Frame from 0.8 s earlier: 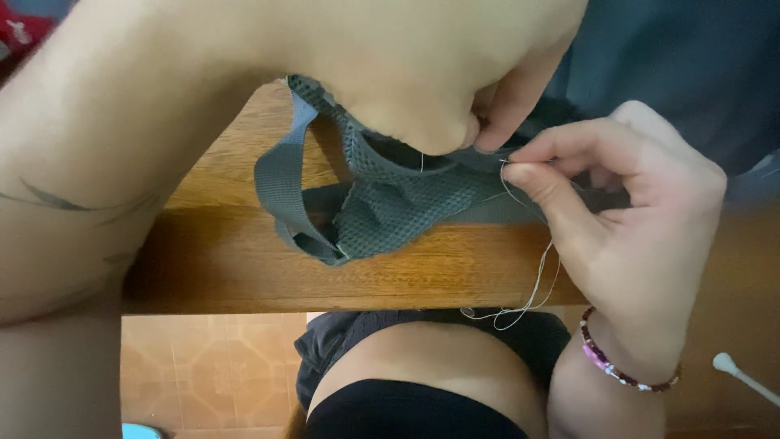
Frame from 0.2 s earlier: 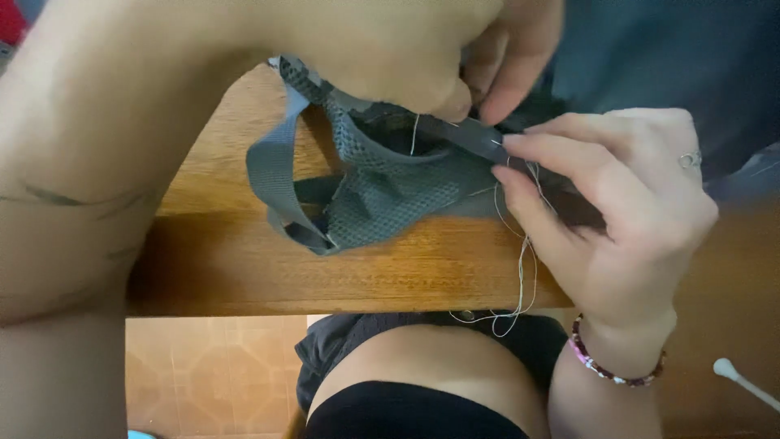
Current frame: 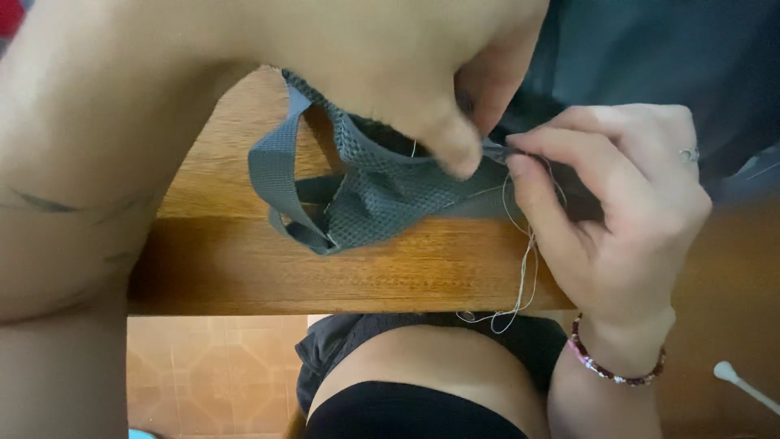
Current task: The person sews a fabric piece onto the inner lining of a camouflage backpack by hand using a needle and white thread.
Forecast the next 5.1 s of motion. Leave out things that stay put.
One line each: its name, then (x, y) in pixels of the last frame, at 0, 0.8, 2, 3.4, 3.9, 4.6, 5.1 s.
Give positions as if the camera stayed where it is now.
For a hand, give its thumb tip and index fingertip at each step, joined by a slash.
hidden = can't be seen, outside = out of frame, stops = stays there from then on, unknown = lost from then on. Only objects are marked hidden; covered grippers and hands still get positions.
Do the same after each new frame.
dark gray backpack with mesh straps: (564, 89) (555, 97) (560, 96) (560, 84) (572, 76) (585, 76) (588, 75)
sewing needle with white thread: (508, 152) (510, 156) (506, 156) (479, 171) (479, 166) (482, 163) (482, 155)
left hand: (478, 176)/(463, 138) (471, 137)/(461, 119) (448, 135)/(451, 125) (431, 150)/(453, 130) unknown
right hand: (523, 141)/(520, 145) (514, 152)/(528, 161) (508, 155)/(519, 157) (497, 159)/(481, 162) (497, 170)/(491, 173) (497, 161)/(496, 166) (478, 175)/(502, 152)

